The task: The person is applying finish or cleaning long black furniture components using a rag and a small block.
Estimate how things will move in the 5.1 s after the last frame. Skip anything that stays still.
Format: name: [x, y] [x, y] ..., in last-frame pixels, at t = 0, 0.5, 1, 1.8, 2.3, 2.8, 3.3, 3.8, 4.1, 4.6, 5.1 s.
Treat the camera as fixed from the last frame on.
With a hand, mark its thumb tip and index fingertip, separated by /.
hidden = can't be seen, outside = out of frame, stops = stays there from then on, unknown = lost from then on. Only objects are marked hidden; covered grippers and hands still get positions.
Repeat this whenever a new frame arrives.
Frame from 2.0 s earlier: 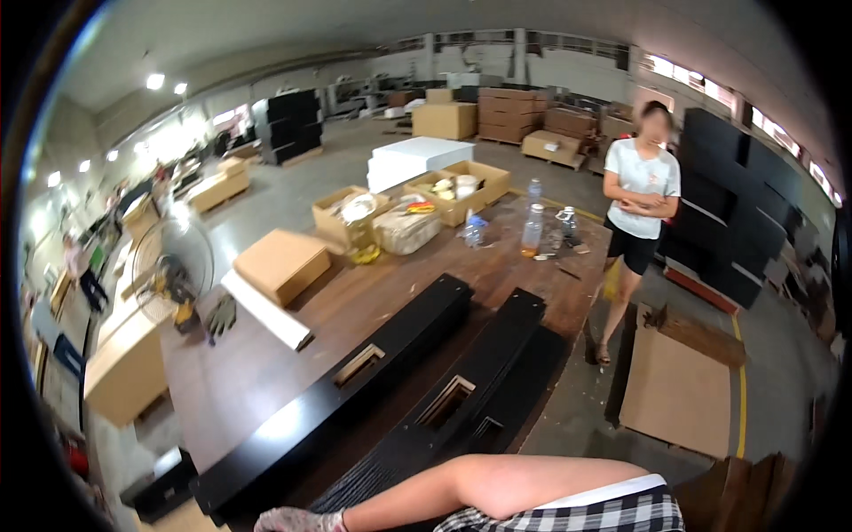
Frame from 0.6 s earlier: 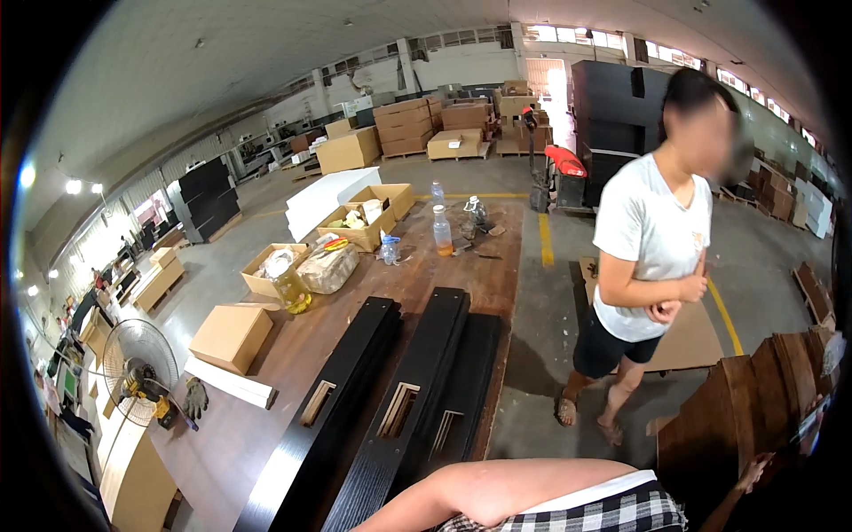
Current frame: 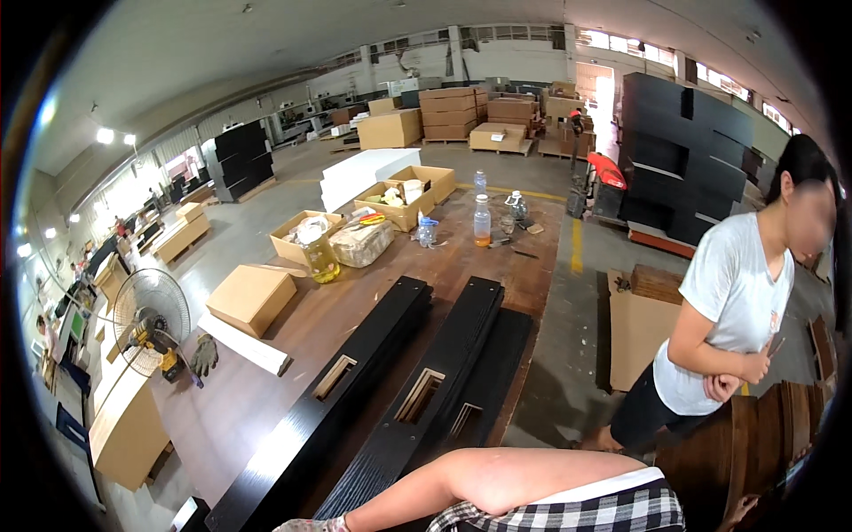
small gray block: hidden outside outside outside outside outside outside outside [334, 484] [339, 478] [372, 428]
left hand: outside outside outside outside [395, 529]/[367, 511] outside/[363, 526] outside outside outside outside outside
right hand: outside outside outside outside outside outside outside outside [335, 490]/[333, 482] [345, 479]/[345, 472] [372, 433]/[378, 427]

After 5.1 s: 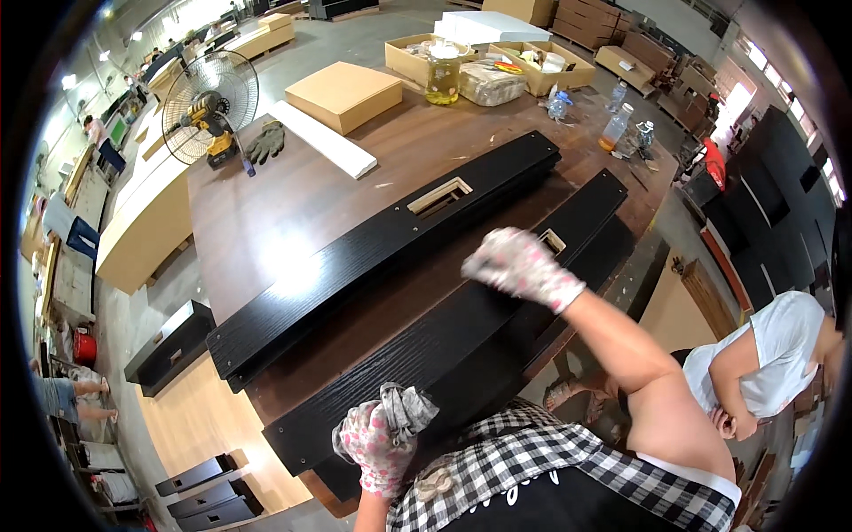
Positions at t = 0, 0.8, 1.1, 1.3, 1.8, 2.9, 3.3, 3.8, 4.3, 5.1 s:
gray rag: [399, 412] [491, 321] [475, 323] [485, 319] [488, 312] [473, 313] [490, 307] [474, 318] [500, 340] [444, 451]
small gray block: [471, 269] [504, 247] [524, 232] [555, 204] [593, 171] [628, 192] [615, 211] [600, 220] [583, 234] [468, 349]
left hand: [403, 416]/[388, 410] [497, 334]/[485, 323] [489, 331]/[474, 324] [493, 317]/[480, 321] [499, 303]/[480, 320] [478, 315]/[472, 307] [500, 297]/[489, 300] [482, 314]/[467, 314] [508, 343]/[494, 336] [451, 466]/[437, 452]
right hand: [472, 275]/[477, 271] [515, 249]/[518, 249] [535, 232]/[536, 233] [560, 207]/[558, 206] [596, 170]/[598, 170] [630, 195]/[630, 195] [617, 213]/[618, 207] [603, 223]/[604, 217] [585, 244]/[587, 234] [473, 360]/[474, 347]

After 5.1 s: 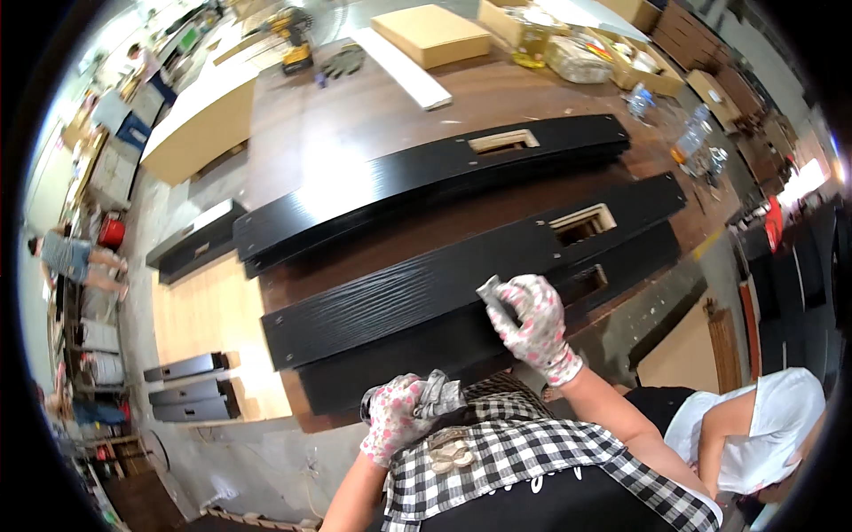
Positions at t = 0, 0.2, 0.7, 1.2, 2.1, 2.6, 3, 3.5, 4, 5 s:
gray rag: [434, 395] [401, 415] [376, 426] [415, 387] [452, 280] [241, 334] [451, 265] [308, 303] [502, 219] [612, 223]
small gray block: [493, 293] [374, 341] [299, 364] [460, 294] [627, 174] [625, 176] [619, 178] [618, 178] [628, 172] hidden
left hand: [436, 413]/[427, 393] [408, 432]/[394, 412] [382, 431]/[367, 420] [427, 397]/[414, 377] [455, 303]/[438, 254] [245, 328]/[227, 308] [449, 281]/[440, 238] [322, 287]/[319, 271] [508, 221]/[510, 204] [595, 239]/[628, 221]
right hand: [494, 306]/[500, 292] [383, 359]/[373, 342] [312, 377]/[303, 365] [467, 309]/[464, 294] [632, 171]/[630, 161] [627, 172]/[629, 166] [622, 176]/[626, 167] [620, 178]/[624, 171] [624, 173]/[627, 164] [435, 293]/[439, 283]

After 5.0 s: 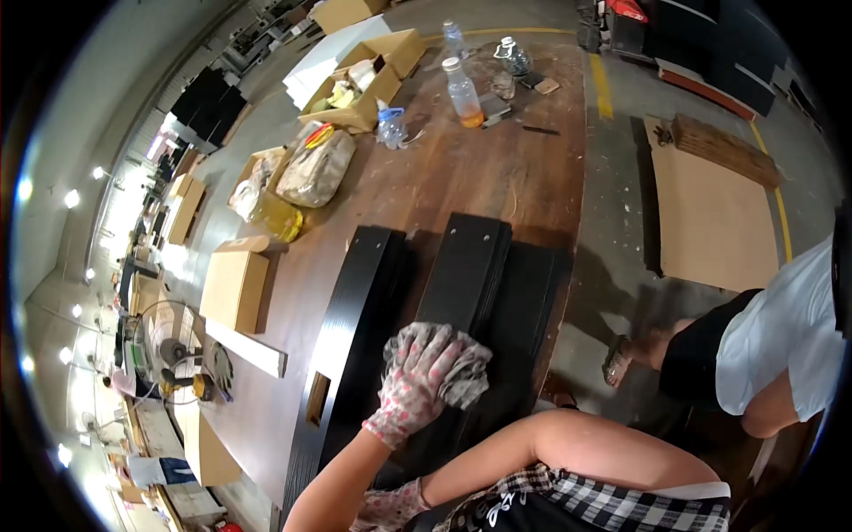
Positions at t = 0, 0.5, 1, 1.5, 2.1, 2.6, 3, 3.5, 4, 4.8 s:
gray rag: [446, 362] [478, 253] [465, 301] [465, 274] [489, 244] [455, 345] [318, 528] [360, 449] [419, 367] [343, 290]
small gray block: hidden hidden hidden hidden hidden hidden [350, 499] [425, 339] [374, 487] [377, 492]
left hand: [447, 390]/[457, 341] [495, 280]/[495, 234] [486, 322]/[470, 261] [490, 298]/[471, 244] [513, 257]/[512, 218] [472, 365]/[489, 327] [320, 522]/[303, 510] [369, 460]/[337, 435] [410, 388]/[416, 346] [340, 280]/[330, 271]
right hand: outside [409, 488]/[414, 480] [428, 461]/[430, 453] [438, 459]/[436, 450] [444, 464]/[435, 454] [402, 520]/[391, 510] [361, 503]/[356, 488] [430, 337]/[423, 322] [387, 495]/[384, 484] [387, 499]/[389, 491]

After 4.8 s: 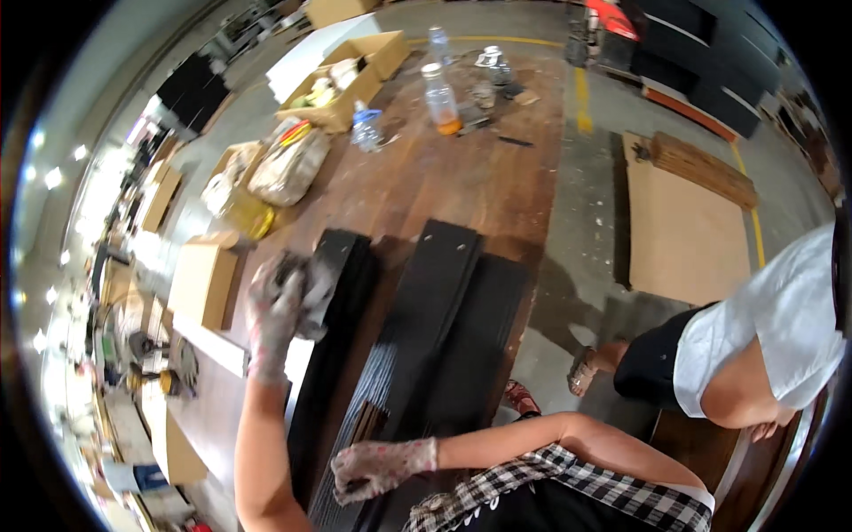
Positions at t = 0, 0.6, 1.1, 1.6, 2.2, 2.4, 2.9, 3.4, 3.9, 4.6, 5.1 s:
gray rag: [306, 293] [348, 496] [325, 496] [379, 500] [368, 509] [394, 480] [463, 352] [480, 299] [439, 353] [462, 365] [469, 376]
small gray block: [338, 495] [441, 410] [443, 394] [393, 461] [333, 469] [292, 464] [322, 430] stops
left hand: [303, 283]/[295, 273] [377, 501]/[324, 464] [345, 485]/[324, 469] [406, 487]/[370, 447] [347, 494]/[332, 461] [300, 486]/[290, 456] [327, 444]/[321, 436] [328, 448]/[322, 438] stops
right hand: [348, 502]/[350, 494] [453, 419]/[443, 405] [454, 393]/[445, 380] [413, 472]/[406, 461] [390, 522]/[360, 460] [406, 461]/[391, 415] [438, 312]/[435, 307] [459, 256]/[461, 238] [388, 324]/[399, 313] [436, 331]/[433, 326] [444, 314]/[442, 311]

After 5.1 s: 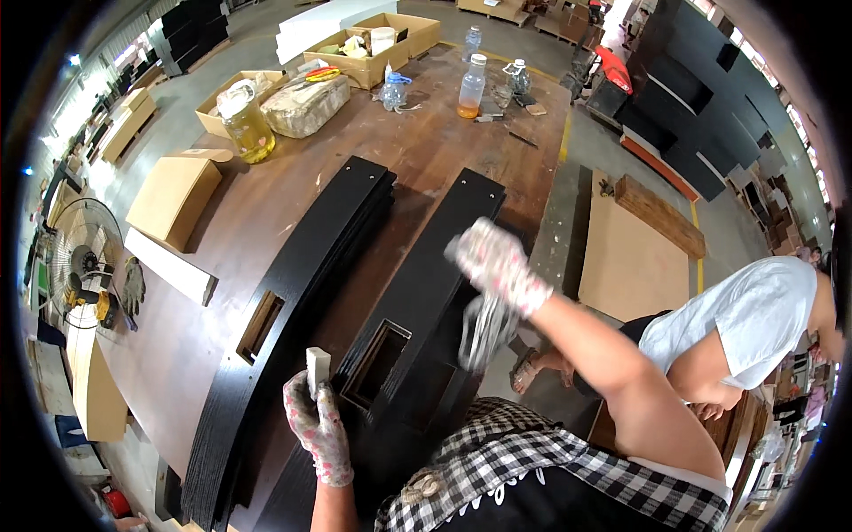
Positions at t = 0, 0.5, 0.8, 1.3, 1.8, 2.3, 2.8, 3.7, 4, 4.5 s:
gray rag: [485, 313] [477, 289] [524, 213] [458, 365] [429, 422] stops
small gray block: [318, 368] [313, 371] [312, 369] [296, 366] [364, 411] [407, 383] [438, 292] [438, 261] [439, 266] [449, 278]
long black slotted panel: [339, 419] [339, 419] [339, 419] [339, 419] [339, 419] [339, 419] [340, 429] [222, 359] [233, 373] [233, 370]
left hand: [323, 388]/[313, 376] [318, 386]/[310, 379] [314, 385]/[306, 376] [302, 384]/[294, 371] [376, 437]/[355, 416] [399, 436]/[356, 411] [427, 458]/[430, 428] [265, 364]/[249, 338] [280, 371]/[230, 325] [283, 369]/[232, 318]
right hand: [465, 253]/[465, 249] [444, 233]/[447, 230] [513, 164]/[523, 169] [412, 404]/[415, 396] [409, 421]/[382, 387] [425, 391]/[404, 362] [454, 285]/[442, 279] [459, 262]/[444, 250] [451, 274]/[441, 263] [465, 287]/[453, 279]

